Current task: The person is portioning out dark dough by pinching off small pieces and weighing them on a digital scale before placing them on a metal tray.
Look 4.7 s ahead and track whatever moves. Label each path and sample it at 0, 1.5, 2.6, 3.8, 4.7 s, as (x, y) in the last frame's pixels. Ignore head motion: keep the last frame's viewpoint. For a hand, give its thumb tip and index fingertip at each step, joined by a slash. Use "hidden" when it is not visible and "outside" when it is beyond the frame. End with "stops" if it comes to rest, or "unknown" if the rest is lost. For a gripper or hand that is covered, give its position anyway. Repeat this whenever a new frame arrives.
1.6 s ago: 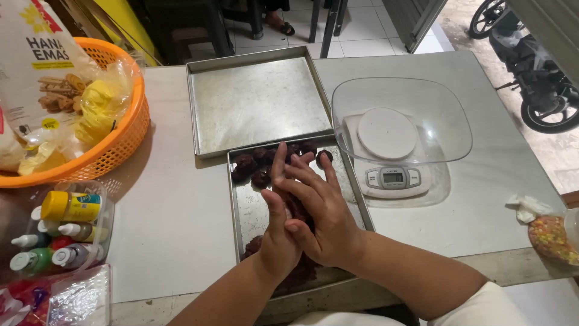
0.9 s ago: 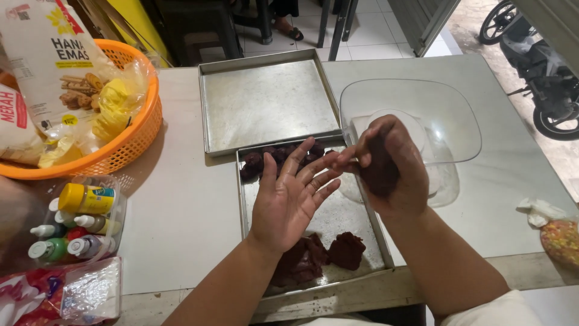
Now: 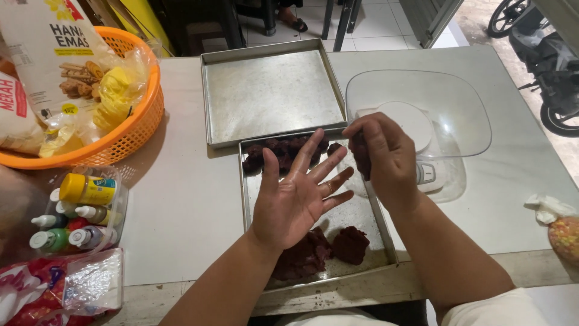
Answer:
hand-sized lump of dark dough: (362, 152) (328, 186) (300, 179) (287, 176) (282, 170)
small pinch of dark dough: hidden hidden hidden (326, 164) (313, 192)
left hand: (263, 151)/(322, 128) (324, 177)/(327, 151) (320, 183)/(318, 167) (294, 174)/(301, 160) (286, 166)/(291, 154)
right hand: (369, 124)/(349, 138) (329, 211)/(318, 168) (314, 189)/(312, 175) (335, 168)/(323, 152) (313, 197)/(306, 190)

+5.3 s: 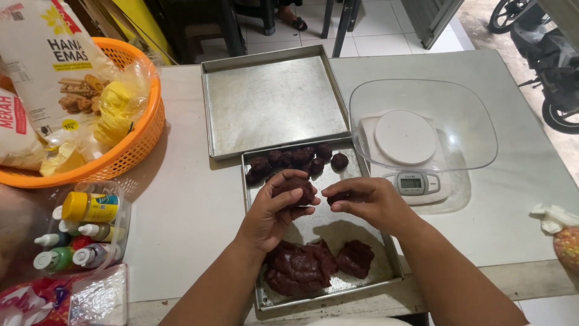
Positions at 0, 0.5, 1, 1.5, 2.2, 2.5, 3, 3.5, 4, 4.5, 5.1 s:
hand-sized lump of dark dough: (295, 191) (297, 193) (297, 193) (298, 194) (299, 194) (306, 198) (309, 200) (309, 203) (302, 201) (303, 202) (307, 204)
small dark dough portion: hidden hidden hidden hidden hidden hidden hidden hidden (344, 190) (338, 203) (441, 125)
left hand: (301, 190)/(306, 175) (304, 192)/(307, 176) (306, 194)/(309, 177) (306, 194)/(309, 178) (308, 194)/(310, 175) (321, 200)/(317, 182) (328, 210)/(321, 189) (328, 208)/(323, 193) (316, 199)/(313, 186) (314, 196)/(311, 184) (316, 201)/(312, 191)
right hand: (330, 207)/(325, 192) (337, 199)/(329, 187) (332, 206)/(322, 189) (331, 216)/(323, 201) (334, 201)/(329, 180) (323, 216)/(321, 181) (324, 214)/(320, 189) (331, 207)/(326, 204) (343, 204)/(342, 191) (337, 212)/(332, 191) (438, 128)/(442, 111)

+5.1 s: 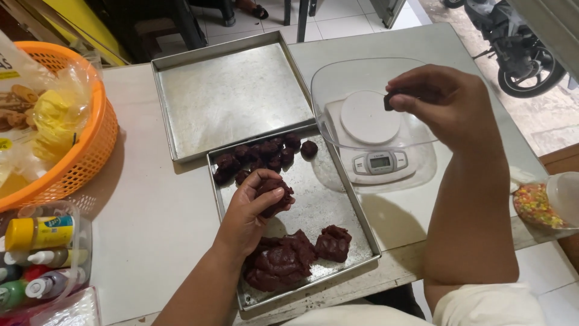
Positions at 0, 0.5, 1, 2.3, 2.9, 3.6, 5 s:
hand-sized lump of dark dough: (274, 196) (274, 197) (276, 193) (288, 200) (277, 201) (279, 199) (278, 196)
small dark dough portion: (393, 101) (378, 121) stops
left hand: (282, 192)/(278, 182) (284, 194)/(281, 183) (276, 183)/(280, 177) (293, 199)/(294, 182) (297, 206)/(297, 179) (288, 196)/(293, 184) (287, 193)/(292, 181)
right hand: (390, 104)/(393, 87) (422, 78)/(419, 61) (451, 82)/(454, 58) (326, 180)/(310, 163) (301, 202)/(292, 200) (374, 108)/(371, 97) (389, 113)/(381, 119)

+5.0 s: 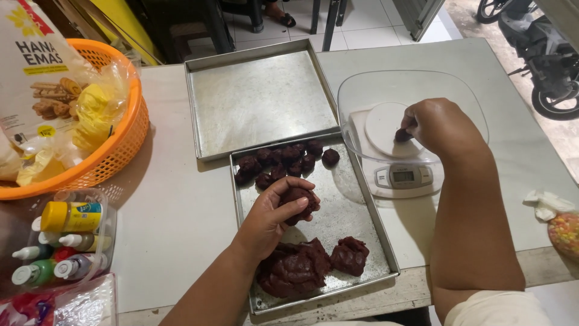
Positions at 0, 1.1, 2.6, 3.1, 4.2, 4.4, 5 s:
left hand: (307, 202)/(312, 189) (307, 202)/(316, 183) (300, 194)/(309, 188) (301, 197)/(309, 190) (294, 197)/(300, 185) (296, 198)/(300, 189) (298, 200)/(301, 191)
right hand: (416, 128)/(407, 133) (324, 194)/(303, 176) (574, 74)/(565, 62) (522, 87)/(515, 66) (312, 203)/(313, 201) (312, 203)/(311, 204) (423, 119)/(426, 117)

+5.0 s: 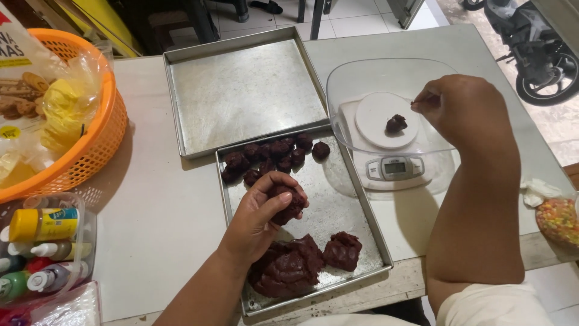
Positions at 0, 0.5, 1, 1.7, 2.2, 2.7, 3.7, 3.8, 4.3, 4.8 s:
right hand: (416, 108)/(420, 105) (408, 118)/(404, 125) (516, 66)/(511, 62) (505, 73)/(500, 69) (435, 97)/(428, 87) (301, 195)/(299, 193) (410, 114)/(409, 119) (409, 116)/(408, 121) (518, 67)/(508, 62) (479, 90)/(471, 77)

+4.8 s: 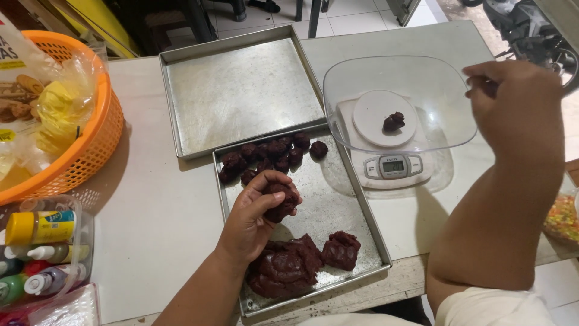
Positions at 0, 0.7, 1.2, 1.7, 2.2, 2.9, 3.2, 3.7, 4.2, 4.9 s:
hand-sized lump of dark dough: (279, 201) (262, 192) (253, 188) (262, 194) (263, 197) (263, 196) (248, 188) (241, 187) (267, 197) (291, 205)
small dark dough portion: (394, 122) (395, 110) (315, 172) (309, 187) (316, 183) (310, 188) (313, 193) (302, 153) stops
left hand: (283, 195)/(288, 183) (260, 183)/(262, 170) (249, 176)/(249, 165) (259, 182)/(262, 171) (261, 183)/(263, 173) (263, 184)/(265, 173) (243, 177)/(245, 165) (236, 174)/(236, 162) (265, 190)/(269, 163) (302, 212)/(301, 179)
right hand: (475, 85)/(467, 72) (398, 120)/(400, 105) (330, 162)/(303, 154) (315, 177)/(303, 175) (325, 171)/(306, 172) (315, 177)/(300, 180) (310, 185)/(303, 185) (318, 180)/(307, 164) (327, 209)/(313, 194) (300, 219)/(292, 194)

